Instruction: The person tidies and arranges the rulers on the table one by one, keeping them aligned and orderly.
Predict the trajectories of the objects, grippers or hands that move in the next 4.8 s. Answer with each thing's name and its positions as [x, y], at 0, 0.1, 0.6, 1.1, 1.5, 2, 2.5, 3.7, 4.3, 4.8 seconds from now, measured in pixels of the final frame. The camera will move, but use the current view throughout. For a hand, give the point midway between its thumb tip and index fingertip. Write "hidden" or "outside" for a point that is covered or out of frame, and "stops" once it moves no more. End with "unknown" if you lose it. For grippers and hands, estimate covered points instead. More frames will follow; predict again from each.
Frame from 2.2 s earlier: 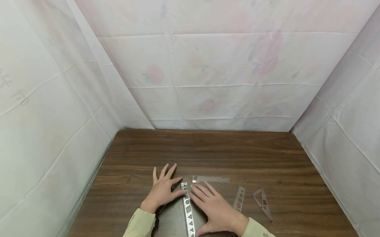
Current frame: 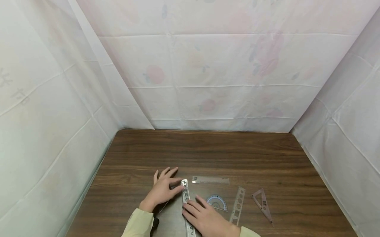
clear stencil ruler with shape cutouts: [188, 209] [188, 207] [188, 199] [188, 189] [189, 184] [189, 182] [186, 177] [179, 158] [175, 146] [169, 148]
left hand: [178, 184] [178, 183] [175, 173] [175, 164] [177, 159] [177, 157] [174, 154] [170, 146] [167, 143] [161, 145]
right hand: [178, 229] [179, 229] [182, 217] [186, 204] [188, 198] [187, 196] [187, 187] [178, 165] [172, 153] [165, 153]

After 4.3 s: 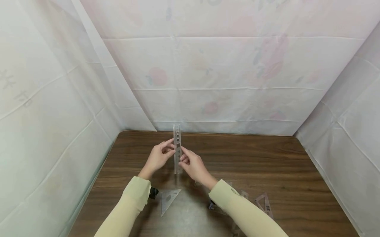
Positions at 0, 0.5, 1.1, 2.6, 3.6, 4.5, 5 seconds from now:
clear stencil ruler with shape cutouts: [178, 149] [171, 150] [168, 152] [166, 153] [166, 154] [165, 153] [166, 147]
left hand: [169, 146] [164, 147] [162, 152] [160, 156] [160, 158] [161, 156] [168, 153]
right hand: [174, 155] [167, 156] [165, 158] [164, 160] [164, 163] [165, 161] [175, 155]

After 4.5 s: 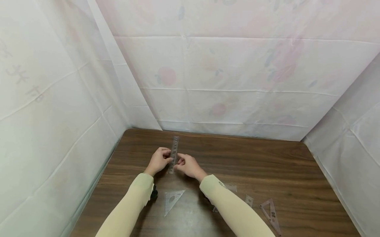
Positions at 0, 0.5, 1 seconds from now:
left hand: [166, 155] [173, 153] [184, 152]
right hand: [170, 161] [181, 155] [197, 156]

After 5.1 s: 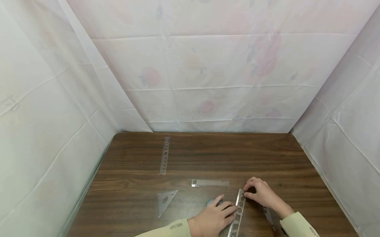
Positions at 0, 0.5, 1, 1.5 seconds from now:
clear stencil ruler with round and square holes: [237, 214] [239, 210] [236, 197] [236, 186]
left hand: [230, 231] [231, 225] [228, 212] [226, 201]
right hand: [239, 195] [241, 187] [245, 173] [241, 160]

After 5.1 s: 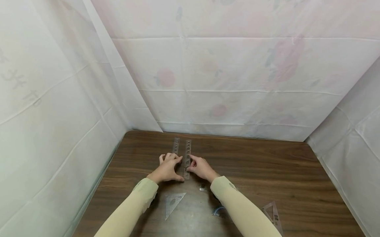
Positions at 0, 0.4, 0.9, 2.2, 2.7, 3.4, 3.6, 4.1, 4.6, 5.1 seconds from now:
clear stencil ruler with round and square holes: [187, 159] [186, 159] [184, 158] [180, 158] stops
left hand: [179, 169] [180, 168] [178, 169] [174, 168] [174, 167] [173, 169] [174, 169] [180, 169] [188, 169] [192, 171]
right hand: [183, 162] [183, 165] [180, 166] [176, 165] [176, 164] [184, 160] [187, 158] [199, 157] [213, 161] [224, 167]

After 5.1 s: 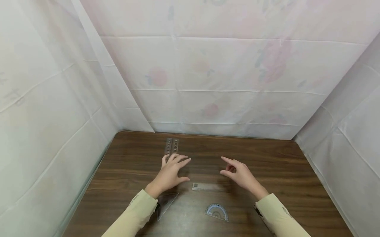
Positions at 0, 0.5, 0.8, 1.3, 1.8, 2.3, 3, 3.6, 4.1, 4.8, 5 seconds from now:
short plain clear ruler: [211, 187] [211, 187] [211, 187] [213, 187] [213, 188] [213, 188] [213, 188] [216, 171] [216, 167] [213, 157] [212, 154]
left hand: [185, 170] [190, 178] [191, 183] [191, 187] [192, 189] [192, 190] [191, 189] [192, 172] [192, 166] [194, 150] [196, 150]
right hand: [216, 166] [223, 176] [224, 183] [223, 189] [222, 192] [224, 192] [225, 189] [227, 174] [228, 170] [220, 169] [215, 169]

